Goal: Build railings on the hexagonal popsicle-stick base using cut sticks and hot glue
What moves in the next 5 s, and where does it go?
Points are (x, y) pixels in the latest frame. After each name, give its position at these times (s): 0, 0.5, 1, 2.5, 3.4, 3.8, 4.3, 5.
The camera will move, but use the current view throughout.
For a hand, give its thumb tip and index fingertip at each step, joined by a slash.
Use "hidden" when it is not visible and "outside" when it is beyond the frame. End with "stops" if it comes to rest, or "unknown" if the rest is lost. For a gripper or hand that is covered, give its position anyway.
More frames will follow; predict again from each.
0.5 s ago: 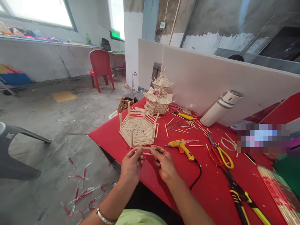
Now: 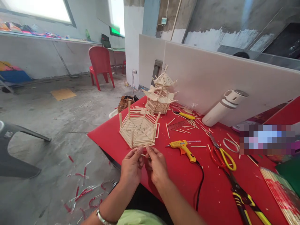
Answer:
thin wooden stick: (146, 146) (145, 144) (145, 144) (145, 144) (195, 120) hidden hidden hidden
thin wooden stick: hidden hidden hidden hidden hidden (178, 137) (156, 151) (151, 154)
short cut stick piece: (144, 156) (144, 155) (144, 154) (143, 154) (162, 166) stops
left hand: (144, 148)/(141, 149) (144, 147)/(141, 149) (144, 147)/(141, 148) (143, 147)/(141, 148) (165, 154)/(161, 150) (167, 155)/(162, 150) (158, 153)/(157, 154) (153, 153)/(153, 151)
right hand: (147, 145)/(148, 151) (145, 144)/(146, 149) (145, 142)/(145, 147) (145, 142)/(145, 147) (192, 118)/(189, 124) (182, 135)/(182, 142) (167, 152)/(161, 159) (182, 148)/(184, 149)

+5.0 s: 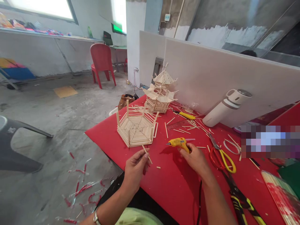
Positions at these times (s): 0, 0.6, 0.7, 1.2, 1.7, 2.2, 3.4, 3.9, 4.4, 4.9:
yellow hot glue gun: (180, 143) (167, 136) (166, 136) (162, 138) (154, 142) (148, 142) stops
thin wooden stick: (147, 154) (148, 157) (147, 157) (147, 157) (138, 158) (136, 157) (137, 156) (137, 155) (137, 152) (138, 152)
left hand: (149, 153)/(149, 150) (149, 156)/(149, 158) (148, 157)/(148, 158) (148, 156)/(148, 157) (139, 155)/(138, 157) (137, 154)/(137, 155) (137, 153)/(137, 155) (137, 152)/(137, 154) (138, 151)/(137, 153) (140, 151)/(137, 153)
right hand: (179, 148)/(182, 149) (170, 143)/(173, 139) (169, 143)/(172, 138) (167, 144)/(169, 140) (159, 148)/(162, 144) (155, 147)/(158, 142) (156, 147)/(156, 142) (155, 147)/(157, 142) (153, 146)/(159, 143) (150, 146)/(157, 142)

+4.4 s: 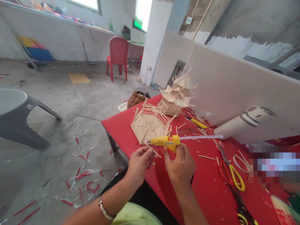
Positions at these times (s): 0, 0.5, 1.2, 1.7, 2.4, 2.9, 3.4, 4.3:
yellow hot glue gun: (169, 142) (167, 142) (189, 147) (187, 146) stops
thin wooden stick: (153, 150) (154, 150) (155, 147) (156, 144) (155, 142) stops
left hand: (155, 148)/(151, 151) (156, 149)/(152, 150) (157, 147)/(153, 149) (158, 144)/(155, 146) (157, 143)/(155, 144) stops
right hand: (168, 147)/(175, 145) (166, 147)/(173, 144) (185, 151)/(193, 152) (185, 150)/(191, 151) (186, 151)/(192, 148) (188, 152)/(192, 149) (189, 153)/(192, 149) (190, 153)/(192, 149)

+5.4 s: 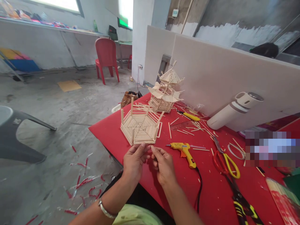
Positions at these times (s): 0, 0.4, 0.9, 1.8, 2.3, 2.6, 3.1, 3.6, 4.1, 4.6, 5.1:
right hand: (152, 146)/(151, 151) (149, 145)/(148, 148) (147, 144)/(148, 146) stops

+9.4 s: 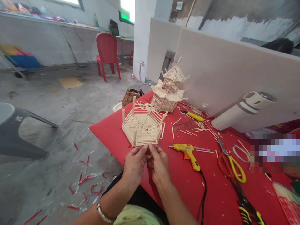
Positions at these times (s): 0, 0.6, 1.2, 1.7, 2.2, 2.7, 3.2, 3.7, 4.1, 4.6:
short cut stick piece: hidden hidden hidden (165, 169) (165, 169) (165, 169) (166, 169) (166, 166) (165, 163) (165, 160)
left hand: (150, 147)/(148, 146) (149, 151)/(149, 147) (149, 152)/(150, 148) (156, 159)/(156, 160) (156, 162)/(157, 161) (159, 168)/(160, 171) (163, 169)/(166, 166) (161, 163)/(157, 179) (160, 162)/(160, 171) (166, 164)/(165, 163)
right hand: (150, 144)/(150, 148) (150, 147)/(149, 150) (153, 148)/(151, 157) (164, 151)/(168, 142) (161, 159)/(162, 165) (176, 168)/(178, 173) (166, 168)/(164, 171) (164, 168)/(160, 167) (158, 168)/(156, 163) (169, 158)/(166, 162)

